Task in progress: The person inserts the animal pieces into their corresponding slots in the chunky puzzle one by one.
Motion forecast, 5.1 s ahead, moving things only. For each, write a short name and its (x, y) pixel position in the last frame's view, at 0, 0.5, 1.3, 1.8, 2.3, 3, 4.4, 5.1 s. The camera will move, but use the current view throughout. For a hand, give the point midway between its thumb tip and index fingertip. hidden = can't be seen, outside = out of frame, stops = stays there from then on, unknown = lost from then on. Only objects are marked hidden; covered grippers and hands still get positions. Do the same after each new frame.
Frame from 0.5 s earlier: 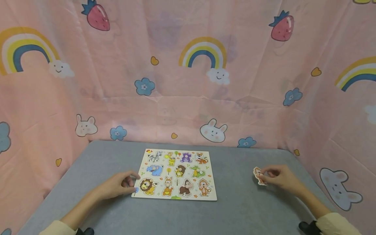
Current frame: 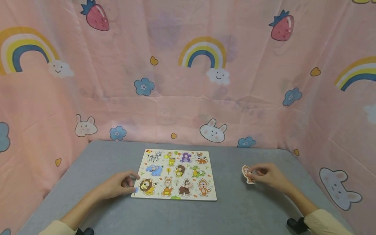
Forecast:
monkey puzzle piece: (248, 174) (241, 174) (227, 175) (218, 177) (211, 181) (205, 186) stops
right hand: (253, 173) (245, 173) (231, 174) (223, 177) (215, 180) (210, 184) stops

